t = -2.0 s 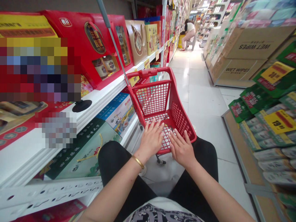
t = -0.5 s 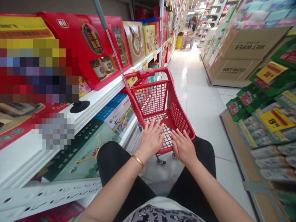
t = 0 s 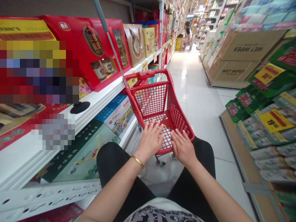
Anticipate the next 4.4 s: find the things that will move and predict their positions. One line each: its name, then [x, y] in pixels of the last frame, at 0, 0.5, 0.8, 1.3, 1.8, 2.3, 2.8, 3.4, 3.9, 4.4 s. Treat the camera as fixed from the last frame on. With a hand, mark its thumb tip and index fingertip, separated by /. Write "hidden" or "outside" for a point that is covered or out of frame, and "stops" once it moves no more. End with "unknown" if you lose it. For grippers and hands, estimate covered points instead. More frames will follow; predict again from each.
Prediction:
small red shopping cart: [158, 112] [158, 112] [157, 113] [158, 113] [158, 112] [155, 113] [155, 114] [155, 113] [155, 114] [165, 115]
left hand: [164, 134]/[164, 125] [165, 136]/[163, 126] [164, 137]/[162, 127] [165, 139]/[163, 129] [164, 137]/[162, 126] [159, 141]/[159, 127] [155, 140]/[153, 129] [156, 144]/[159, 132] [147, 143]/[150, 128] [154, 137]/[155, 126]
right hand: [173, 142]/[170, 132] [176, 141]/[173, 131] [177, 142]/[173, 133] [176, 143]/[171, 135] [174, 143]/[169, 136] [175, 145]/[171, 137] [169, 146]/[166, 136] [180, 142]/[172, 136] [169, 149]/[164, 147] [161, 158]/[156, 152]

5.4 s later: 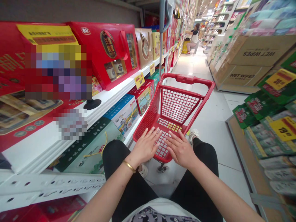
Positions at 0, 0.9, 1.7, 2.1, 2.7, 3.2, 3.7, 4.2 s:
left hand: [160, 144]/[163, 133] [151, 137]/[152, 126] [153, 143]/[156, 129] [148, 139]/[149, 127] [158, 148]/[154, 133] [163, 154]/[157, 133] [164, 160]/[162, 137] [160, 151]/[159, 136]
right hand: [169, 147]/[164, 141] [158, 150]/[158, 152] [174, 129]/[173, 130] [170, 134]/[170, 136] [165, 142]/[161, 131] [166, 137]/[162, 128] [166, 133]/[162, 126] [167, 131]/[165, 130]

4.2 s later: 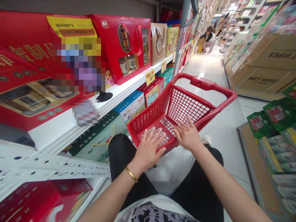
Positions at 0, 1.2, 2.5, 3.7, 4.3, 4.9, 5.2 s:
small red shopping cart: [177, 114] [191, 118] [193, 119] [190, 118] [189, 118] stops
left hand: [166, 149]/[166, 135] [170, 141]/[172, 135] [167, 139]/[170, 134] [163, 138]/[166, 133] [161, 136]/[164, 132] stops
right hand: [175, 131]/[172, 129] [180, 136]/[178, 128] [177, 136]/[174, 128] [187, 133]/[184, 126] [190, 131]/[187, 125] [188, 132]/[185, 127] [217, 125]/[214, 120]

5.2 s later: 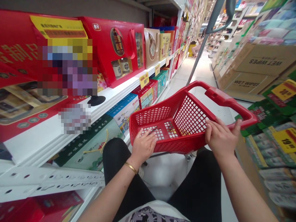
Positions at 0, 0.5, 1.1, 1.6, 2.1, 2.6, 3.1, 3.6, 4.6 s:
left hand: [155, 140]/[159, 137] [155, 140]/[158, 137] [159, 141]/[162, 139] [160, 142]/[163, 139] [160, 142]/[163, 139] [161, 143]/[164, 141] [162, 143]/[165, 140] [163, 142]/[165, 139] [160, 136]/[158, 127]
right hand: [209, 126]/[206, 121] [181, 133]/[178, 128] [175, 139]/[172, 130] [165, 143]/[162, 136] [171, 139]/[168, 132] [168, 133]/[165, 125] [170, 139]/[167, 130] [173, 137]/[170, 130] [172, 133]/[170, 130]

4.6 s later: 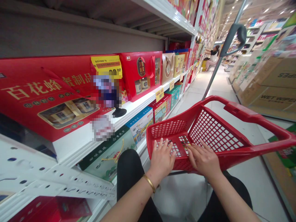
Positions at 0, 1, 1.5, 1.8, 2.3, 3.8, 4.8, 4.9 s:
small red shopping cart: [201, 136] [190, 128] [189, 127] [189, 129] [188, 130] [189, 130] [193, 132] [192, 132]
left hand: [176, 152]/[174, 143] [167, 145]/[169, 141] [167, 145]/[170, 144] [167, 146]/[169, 145] [166, 146]/[168, 145] [168, 149]/[169, 148] [173, 151]/[175, 149] [173, 151]/[175, 148]
right hand: [190, 151]/[187, 147] [174, 144]/[172, 142] [176, 144]/[177, 149] [186, 142]/[186, 143] [179, 143]/[176, 140] [178, 144]/[177, 138] [185, 147]/[182, 138] [182, 147]/[180, 139]

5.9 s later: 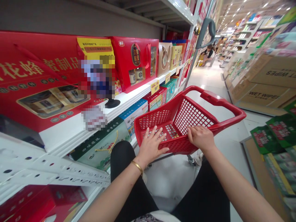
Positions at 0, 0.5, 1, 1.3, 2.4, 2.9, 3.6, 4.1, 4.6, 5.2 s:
small red shopping cart: [180, 122] [187, 126] [187, 125] [184, 124] [179, 124] [177, 124] [181, 123] [181, 121] [174, 119] [174, 123]
left hand: [168, 149]/[167, 135] [172, 144]/[169, 130] [172, 144]/[169, 132] [171, 143]/[169, 134] [164, 135]/[164, 127] [180, 131]/[181, 124] [164, 132]/[165, 127] [170, 135]/[173, 127] [166, 138]/[166, 125] [170, 147]/[170, 132]
right hand: [189, 129]/[189, 129] [188, 134]/[187, 133] [182, 134]/[182, 123] [180, 132]/[180, 124] [193, 127]/[194, 127] [193, 129]/[190, 122] [181, 132]/[178, 128] [173, 136]/[173, 128] [173, 133]/[171, 133] [179, 146]/[180, 151]

